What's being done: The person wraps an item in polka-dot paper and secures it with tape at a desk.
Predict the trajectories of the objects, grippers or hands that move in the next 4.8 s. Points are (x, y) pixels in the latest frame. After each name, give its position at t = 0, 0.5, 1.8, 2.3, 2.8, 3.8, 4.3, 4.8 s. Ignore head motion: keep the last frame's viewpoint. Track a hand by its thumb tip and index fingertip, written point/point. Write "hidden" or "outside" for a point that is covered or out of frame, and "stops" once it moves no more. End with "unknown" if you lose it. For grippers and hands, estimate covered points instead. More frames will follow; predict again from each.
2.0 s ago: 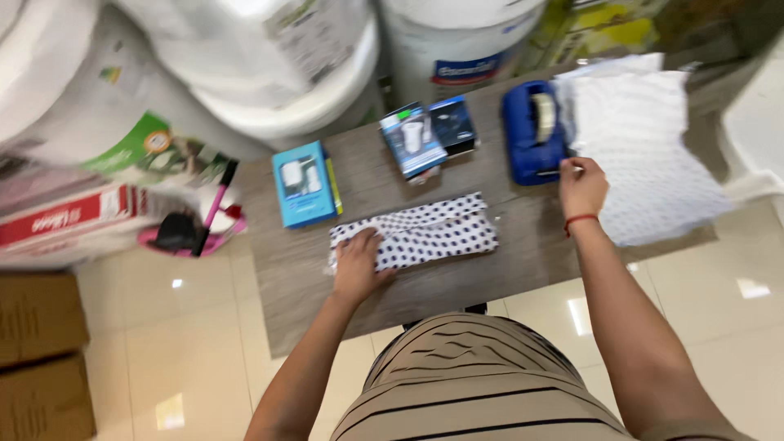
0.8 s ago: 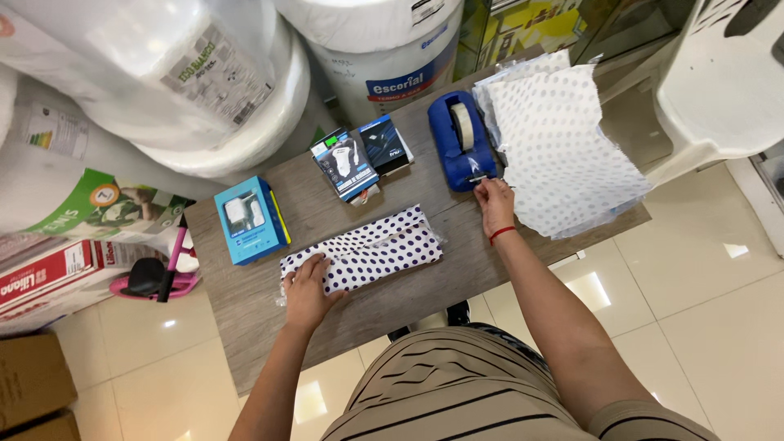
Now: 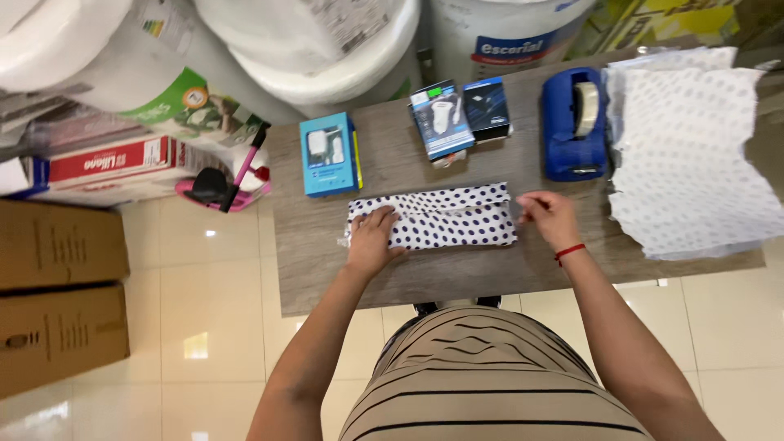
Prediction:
package wrapped in polka-dot paper: (431, 218) (425, 222) (429, 220) (446, 227) (447, 232) (445, 234) (444, 232) (452, 228)
piece of clear tape: (519, 207) (444, 208) hidden hidden hidden hidden hidden hidden
left hand: (402, 252)/(396, 216) (401, 255)/(394, 218) (405, 257)/(396, 220) (475, 191)/(474, 180) (501, 192)/(492, 191) (498, 199)/(497, 182) (499, 196)/(489, 197) (499, 204)/(492, 201)
right hand: (521, 198)/(520, 198) (444, 211)/(448, 204) (463, 250)/(470, 248) (510, 252)/(512, 243) (494, 232)/(495, 235) (511, 183)/(517, 187) (516, 212)/(503, 199) (522, 235)/(518, 245)

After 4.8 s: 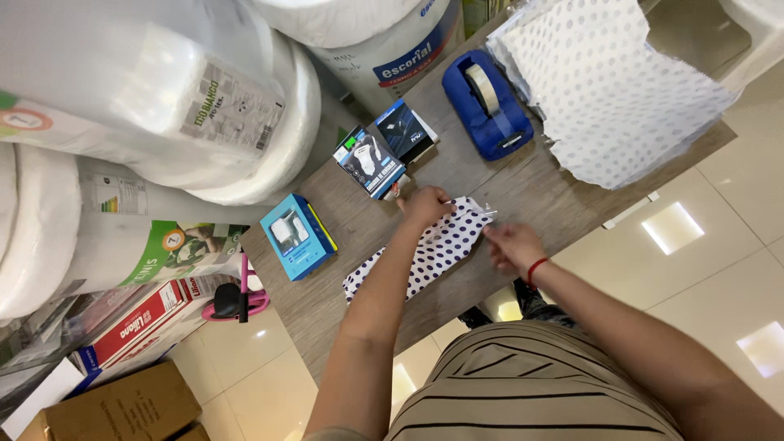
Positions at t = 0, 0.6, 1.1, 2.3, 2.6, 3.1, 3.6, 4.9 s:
piece of clear tape: hidden hidden hidden hidden hidden (506, 121) (511, 131) (511, 149)
left hand: (453, 209)/(447, 208) (456, 212)/(449, 212) (461, 214)/(467, 202) (459, 207)/(454, 186) stops
right hand: (486, 226)/(490, 236) (465, 230)/(475, 236) (473, 220)/(479, 212) (472, 226)/(468, 215) (501, 182)/(499, 182) (509, 126)/(512, 127) (515, 128)/(520, 130) (513, 144)/(512, 153)

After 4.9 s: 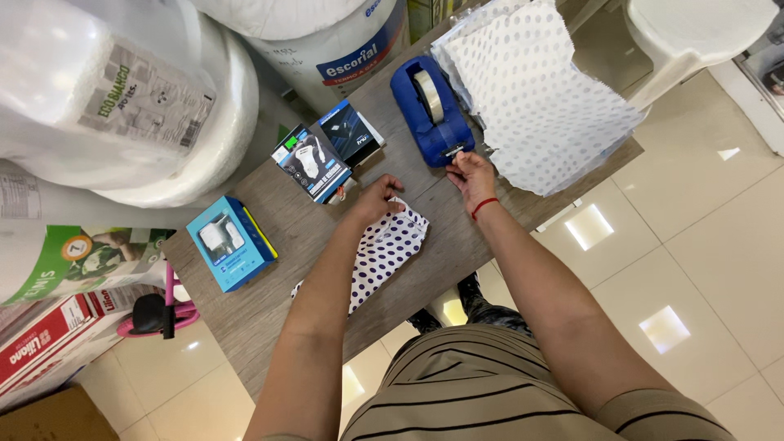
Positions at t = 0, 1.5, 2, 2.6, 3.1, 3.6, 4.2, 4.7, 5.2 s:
package wrapped in polka-dot paper: (374, 255) (369, 262) (370, 260) (360, 261) (349, 270) (353, 280) (349, 281) (353, 300) (340, 293)
piece of clear tape: (456, 154) (401, 219) hidden hidden hidden hidden hidden hidden hidden
left hand: (404, 208)/(401, 188) (401, 210)/(400, 186) (402, 210)/(400, 186) (388, 210)/(384, 185) (304, 326)/(300, 317) (321, 322)/(307, 302) (384, 329)/(378, 315) (405, 280)/(400, 266) (293, 284)/(296, 282)
right hand: (457, 150)/(456, 158) (402, 218)/(416, 225) (401, 226)/(414, 212) (405, 225)/(413, 211) (389, 226)/(402, 201) (377, 285)/(385, 284) (363, 257)/(362, 241) (328, 294)/(325, 298) (349, 232)/(355, 226)

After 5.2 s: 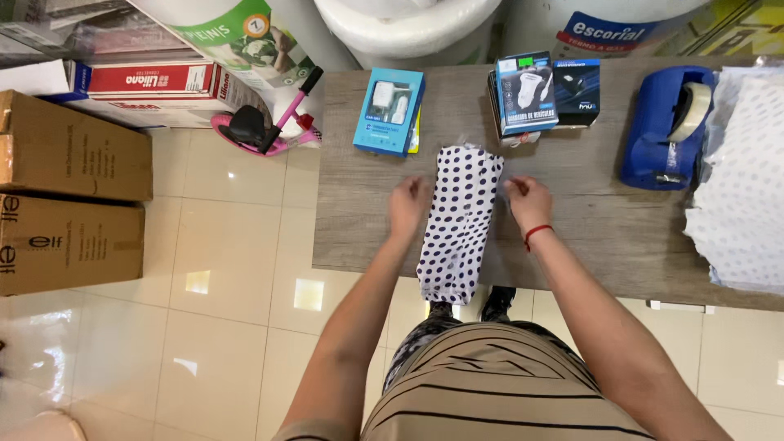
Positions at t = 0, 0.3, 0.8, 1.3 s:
left hand: (430, 186)/(429, 187) (453, 167)/(444, 170) (449, 166)/(443, 165) (454, 169)/(447, 160)
right hand: (503, 180)/(510, 180) (484, 169)/(489, 169) (466, 164)/(480, 162) (469, 169)/(478, 157)

